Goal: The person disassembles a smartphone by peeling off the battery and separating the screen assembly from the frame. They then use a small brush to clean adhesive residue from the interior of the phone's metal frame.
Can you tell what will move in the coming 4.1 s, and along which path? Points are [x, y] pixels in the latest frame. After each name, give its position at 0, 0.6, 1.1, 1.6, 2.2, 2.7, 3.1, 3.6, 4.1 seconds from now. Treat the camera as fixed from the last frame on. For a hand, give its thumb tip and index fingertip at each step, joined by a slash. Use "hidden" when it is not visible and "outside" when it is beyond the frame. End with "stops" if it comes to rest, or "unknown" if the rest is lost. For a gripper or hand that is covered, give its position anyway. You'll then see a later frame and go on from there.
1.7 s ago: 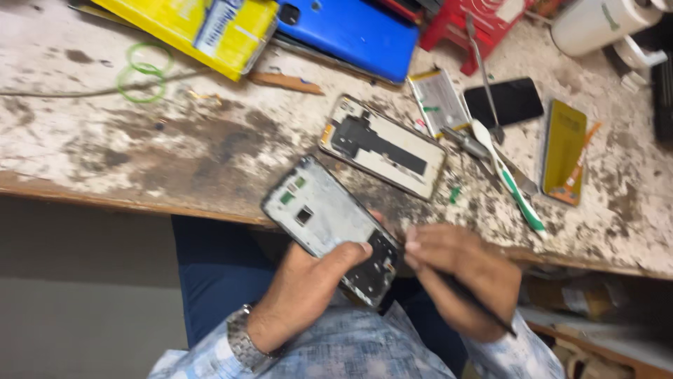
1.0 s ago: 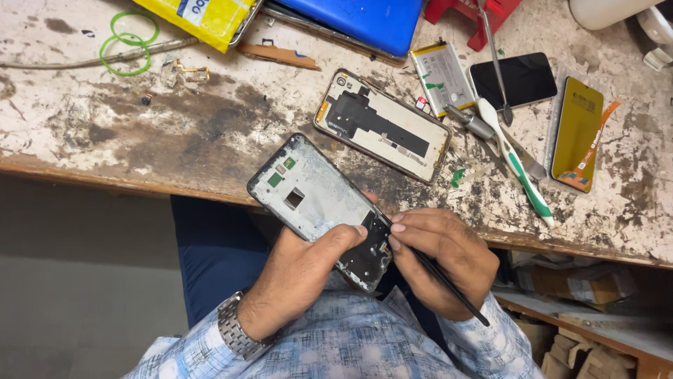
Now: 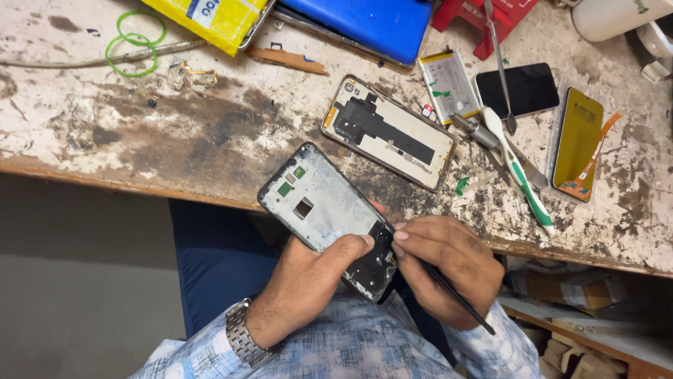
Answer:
black tweezers: [439, 277] [436, 274] [433, 275] [429, 277] [432, 279] [412, 254] [404, 247] [416, 257] [391, 232]
left hand: [361, 241]/[376, 213] [361, 240]/[376, 212] [363, 242]/[377, 213] [361, 241]/[376, 212] [360, 243]/[374, 215] [360, 243]/[371, 227] [359, 246]/[372, 232] stops
right hand: [391, 243]/[399, 234] [392, 241]/[400, 230] [391, 246]/[400, 233] [390, 245]/[396, 231] [388, 242]/[393, 227] [377, 228]/[380, 214] [368, 224]/[372, 207] [367, 223]/[370, 208] [358, 209]/[360, 192]

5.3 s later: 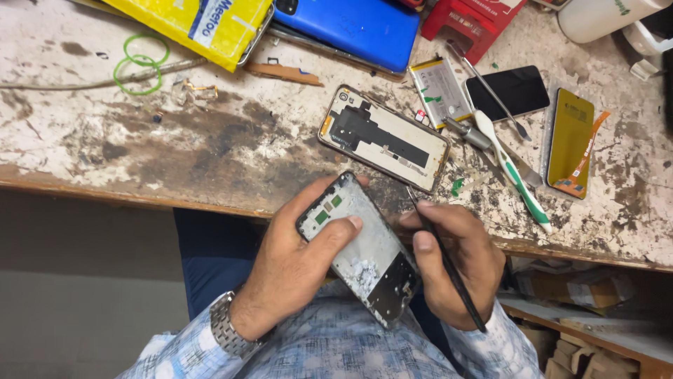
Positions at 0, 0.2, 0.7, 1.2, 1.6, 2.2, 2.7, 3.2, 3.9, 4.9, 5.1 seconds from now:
gray metal phone frame: [359, 248] [353, 254] [351, 252] [383, 226] [390, 203] [395, 173] [393, 177] [392, 178] [389, 184] [420, 216] [403, 173]
black tweezers: [447, 261] [419, 266] [412, 262] [454, 241] [467, 211] [455, 174] [470, 166] [477, 167] [473, 168] hidden hidden
left hand: [353, 223]/[362, 187] [350, 226]/[359, 195] [344, 228]/[356, 197] [385, 201]/[387, 164] [391, 177]/[385, 138] [397, 152]/[405, 121] [395, 157]/[391, 123] [393, 158]/[391, 124] [389, 158]/[385, 123] [410, 185]/[421, 157] [387, 148]/[383, 118]
right hand: [416, 237]/[426, 212] [391, 241]/[402, 222] [375, 235]/[383, 220] [413, 208]/[429, 193] [425, 174]/[441, 157] [418, 150]/[436, 125] [421, 143]/[435, 120] [427, 144]/[439, 127] [424, 144]/[437, 121] [534, 97]/[526, 88] [532, 104]/[524, 96]

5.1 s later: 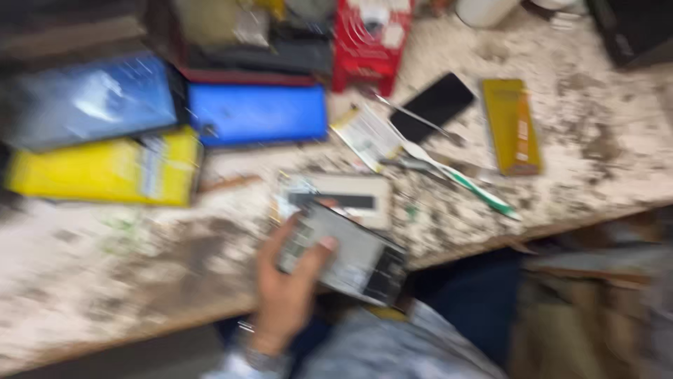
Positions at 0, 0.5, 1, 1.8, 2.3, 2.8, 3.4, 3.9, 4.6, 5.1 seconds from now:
gray metal phone frame: [342, 254] [341, 277] [334, 281] [344, 265] [320, 239] [341, 233] [342, 241] [350, 248] stops
black tweezers: hidden hidden hidden hidden [555, 247] [523, 243] [432, 255] [407, 236] [394, 240] [401, 236]
left hand: [316, 241]/[310, 211] [321, 264]/[325, 227] [317, 268]/[319, 227] [324, 251]/[325, 210] [280, 245]/[247, 189] [309, 230]/[296, 190] [331, 243]/[312, 195] [337, 247]/[326, 202] [346, 245]/[338, 210] [341, 248]/[324, 199]
right hand: [431, 147]/[424, 140] [430, 133]/[422, 127] [441, 116]/[430, 111] [666, 227]/[592, 178] [501, 232]/[496, 210] [496, 236]/[469, 211] [395, 247]/[394, 223] [366, 228]/[365, 219] [360, 235]/[352, 223] [356, 227]/[352, 218]

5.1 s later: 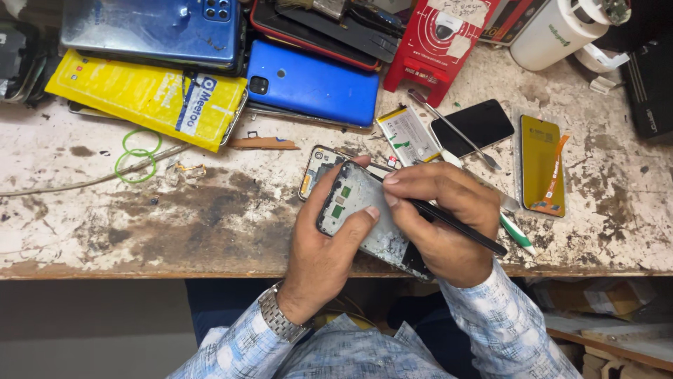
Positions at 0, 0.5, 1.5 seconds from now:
black tweezers: [436, 213] [436, 213] [435, 198]

